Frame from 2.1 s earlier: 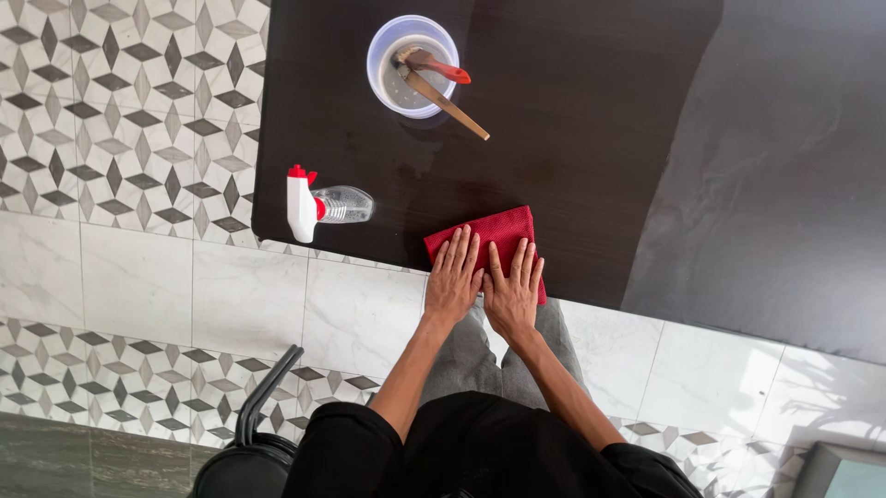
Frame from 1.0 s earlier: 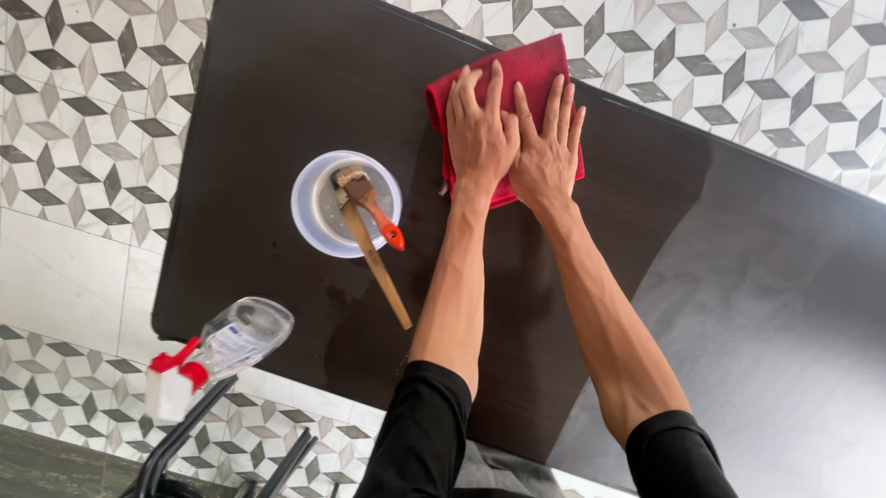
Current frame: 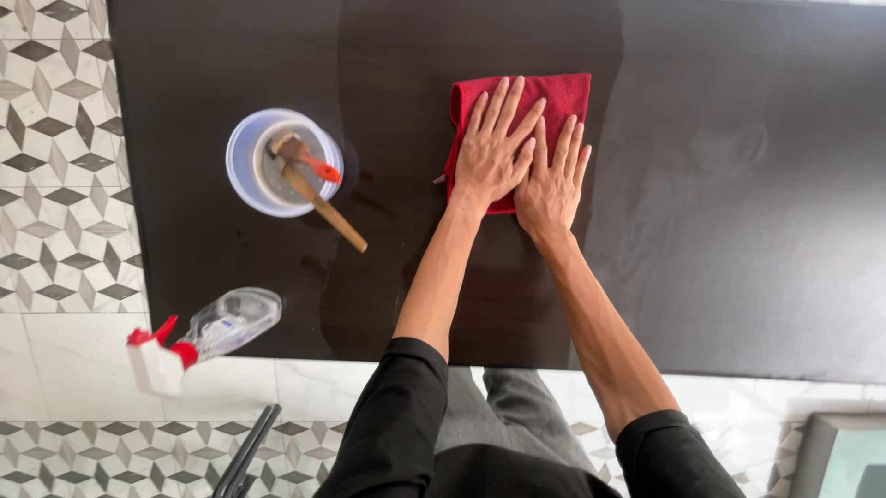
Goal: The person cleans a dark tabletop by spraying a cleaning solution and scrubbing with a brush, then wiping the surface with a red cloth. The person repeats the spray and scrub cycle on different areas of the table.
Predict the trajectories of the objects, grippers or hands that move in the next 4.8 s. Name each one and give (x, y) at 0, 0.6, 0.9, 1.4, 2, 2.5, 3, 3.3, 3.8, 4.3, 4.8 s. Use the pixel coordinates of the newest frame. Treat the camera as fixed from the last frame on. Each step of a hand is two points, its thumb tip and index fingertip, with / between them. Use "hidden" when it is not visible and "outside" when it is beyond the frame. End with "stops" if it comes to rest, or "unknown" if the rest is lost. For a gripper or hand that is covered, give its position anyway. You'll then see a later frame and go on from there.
red cloth: (518, 138) (458, 322) (414, 325) (372, 246) (399, 307) (432, 332) (498, 309) (514, 286) (525, 111) outside (528, 32)
left hand: (532, 140)/(542, 98) (467, 331)/(471, 299) (420, 342)/(411, 311) (375, 241)/(361, 207) (410, 306)/(401, 275) (450, 357)/(452, 328) (505, 332)/(521, 304) (523, 290)/(534, 254) (531, 111)/(550, 66) outside (536, 36)/outside
right hand: (525, 161)/(543, 123) (466, 341)/(477, 308) (422, 357)/(426, 324) (386, 265)/(382, 223) (412, 343)/(418, 299) (444, 384)/(450, 346) (510, 344)/(538, 311) (520, 306)/(552, 274) (528, 146)/(563, 99) (533, 20)/outside (533, 70)/(573, 17)

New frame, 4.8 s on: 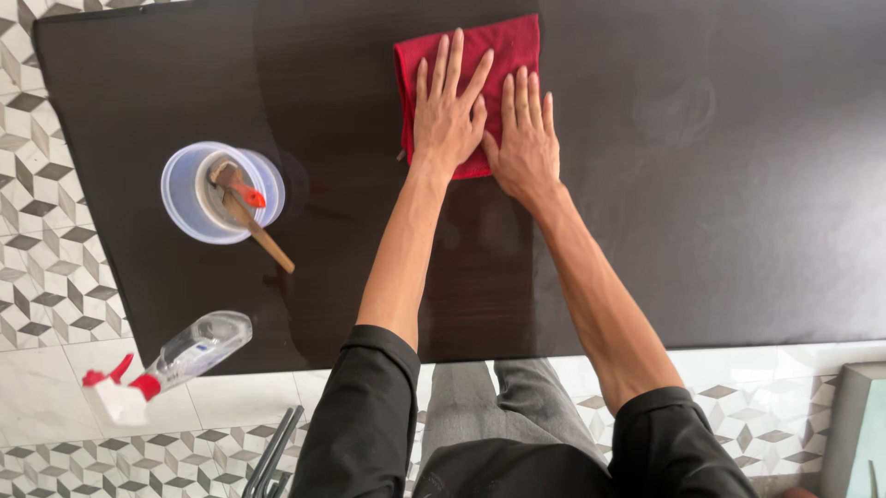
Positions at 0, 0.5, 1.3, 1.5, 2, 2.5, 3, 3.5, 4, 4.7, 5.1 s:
red cloth: (468, 97) (478, 286) (483, 304) (481, 243) (471, 78) (462, 60) (482, 225) (499, 274) (528, 229) (425, 69) (446, 212)
left hand: (479, 98)/(489, 48) (492, 290)/(498, 256) (496, 315)/(499, 284) (495, 250)/(498, 213) (489, 85)/(489, 36) unknown
right hand: (479, 135)/(514, 77) (489, 316)/(518, 274) (495, 319)/(519, 283) (493, 258)/(518, 220) (493, 100)/(512, 54) (485, 59)/(505, 13) (498, 252)/(521, 213) (497, 288)/(523, 254) (480, 204)/(529, 169) (357, 97)/(387, 28) (399, 257)/(407, 204)

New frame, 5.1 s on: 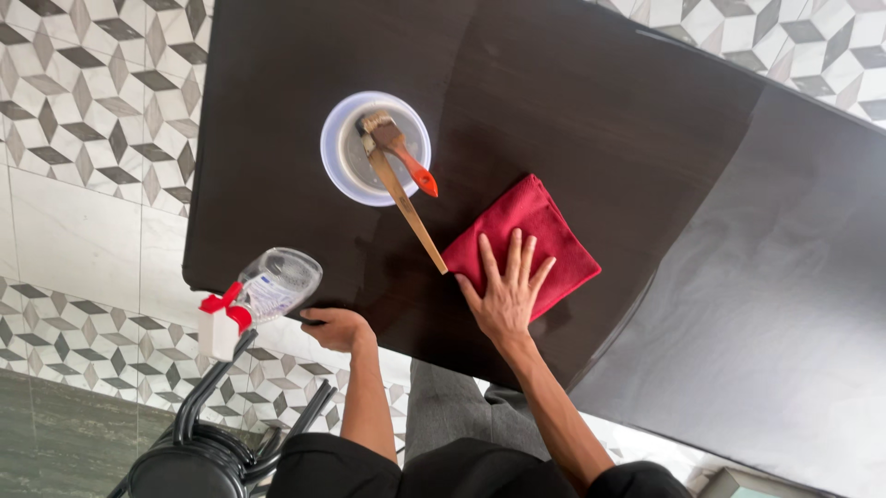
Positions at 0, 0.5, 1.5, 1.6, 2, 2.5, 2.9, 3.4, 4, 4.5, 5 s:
red cloth: (522, 252) (559, 60) (489, 183) (467, 237) (452, 240) (425, 266) (432, 332) (439, 309) (577, 229) (490, 347) (504, 371)
left hand: (303, 312)/(311, 317) (311, 309)/(315, 320) (307, 310)/(320, 313) (305, 308)/(319, 311) (308, 306)/(318, 311) (305, 305)/(318, 306) (285, 279)/(302, 275) (285, 283)/(306, 278) (285, 281)/(308, 276) (285, 272)/(307, 267) (287, 249)/(299, 248)
right hand: (458, 273)/(488, 230) (508, 72)/(517, 25) (454, 198)/(451, 160) (435, 255)/(425, 219) (431, 229)/(428, 196) (396, 247)/(395, 217) (407, 333)/(398, 297) (393, 307)/(398, 271) (532, 182)/(555, 150) (434, 321)/(458, 294) (488, 332)/(515, 313)

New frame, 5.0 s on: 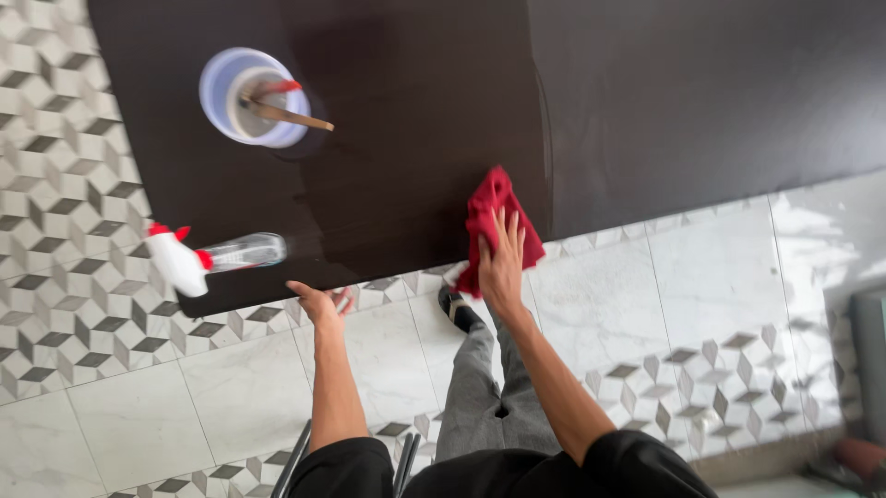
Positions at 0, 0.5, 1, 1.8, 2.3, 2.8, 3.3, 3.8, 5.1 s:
red cloth: (498, 232) (457, 308) (565, 226) (560, 182) (537, 187) stops
clear spray bottle with white and red trigger: (215, 257) (215, 257) (215, 257) (215, 257) (215, 257) (269, 236) (312, 194) (503, 165) (553, 162)
round plastic tub: (255, 98) (255, 98) (255, 98) (255, 98) (255, 98) (324, 101) (360, 124) (530, 95) (556, 85)
long wooden-handled brush: (288, 116) (288, 116) (288, 116) (288, 116) (288, 116) (288, 116) (391, 118) (594, 89) (645, 71)
red-handled paintbrush: (274, 87) (274, 87) (274, 87) (274, 87) (274, 87) (274, 87) (372, 104) (561, 76) (591, 80)
left hand: (293, 286)/(306, 292) (372, 308)/(391, 292) (518, 218)/(508, 209) (458, 242)/(438, 235) (346, 240)/(295, 263) (309, 218)/(290, 219) (354, 186)/(337, 181) (497, 169)/(478, 168) (543, 168)/(524, 163)
right hand: (481, 235)/(493, 208) (484, 239)/(460, 245) (571, 215)/(555, 200) (574, 174)/(586, 152) (423, 168)/(419, 171) (366, 124)/(370, 135) (408, 138)/(411, 143) (548, 123)/(551, 125) (596, 104)/(588, 110)

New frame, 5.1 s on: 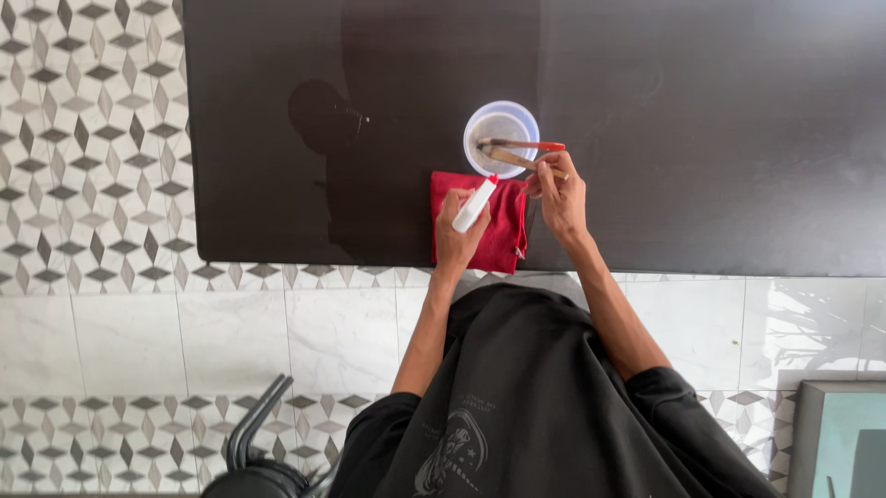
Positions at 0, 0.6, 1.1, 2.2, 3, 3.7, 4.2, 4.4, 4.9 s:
clear spray bottle with white and red trigger: (473, 209) (464, 211) (461, 209) (458, 212) (464, 207) (494, 215) (507, 210) (514, 210) (529, 211)
long wooden-handled brush: (523, 162) (519, 166) (523, 150) (520, 142) (603, 106) (591, 131) (687, 134) (718, 141) (775, 153)
left hand: (488, 207)/(472, 199) (473, 203)/(460, 206) (468, 197)/(457, 203) (464, 198)/(454, 204) (469, 197)/(457, 202) (501, 197)/(490, 202) (510, 195)/(499, 201) (516, 194)/(506, 201) (526, 197)/(516, 203)
right hand: (545, 163)/(539, 166) (520, 175)/(517, 171) (547, 138)/(528, 141) (542, 132)/(524, 135) (645, 104)/(622, 103) (611, 121)/(592, 123) (708, 128)/(686, 129) (736, 137)/(714, 138) (791, 154)/(767, 152)

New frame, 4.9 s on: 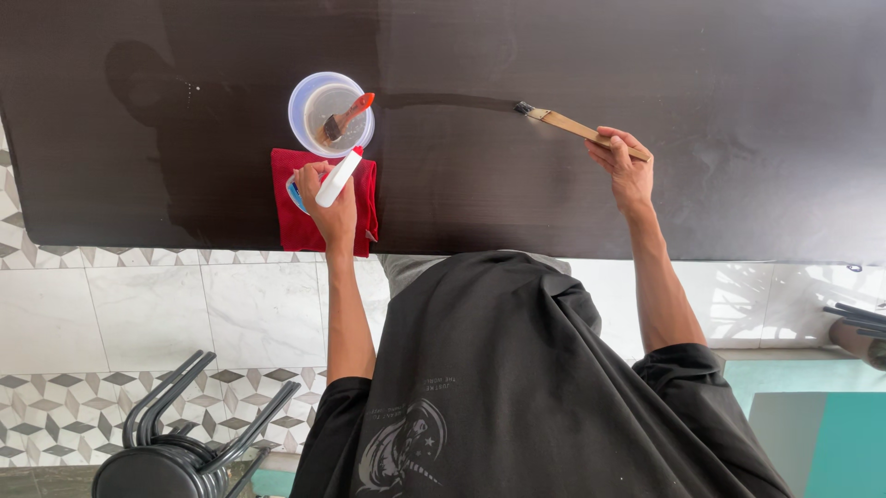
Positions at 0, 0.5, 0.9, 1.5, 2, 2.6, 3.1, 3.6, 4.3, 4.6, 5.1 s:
clear spray bottle with white and red trigger: (327, 183) (334, 184) (335, 183) (319, 195) (310, 191) (315, 161) (306, 165) (297, 175) (312, 187) (324, 191) (327, 187)
long wooden-handled brush: (580, 130) (592, 139) (584, 117) (548, 8) outside outside outside outside (406, 92) (419, 107) (440, 104)
left hand: (347, 167)/(332, 173) (353, 168)/(342, 175) (356, 168)/(341, 175) (337, 178)/(324, 184) (329, 177)/(316, 178) (332, 154)/(320, 149) (330, 155)/(318, 151) (323, 161)/(310, 159) (339, 178)/(323, 175) (349, 183)/(334, 178) (353, 175)/(343, 150)
right hand: (615, 132)/(599, 129) (625, 146)/(610, 142) (614, 131)/(602, 125) (572, 36)/(564, 22) (549, 21)/(545, 7) (490, 19)/(487, 6) (415, 13)/(412, 0) outside (440, 86)/(424, 87) (445, 105)/(429, 103) (483, 137)/(475, 134)

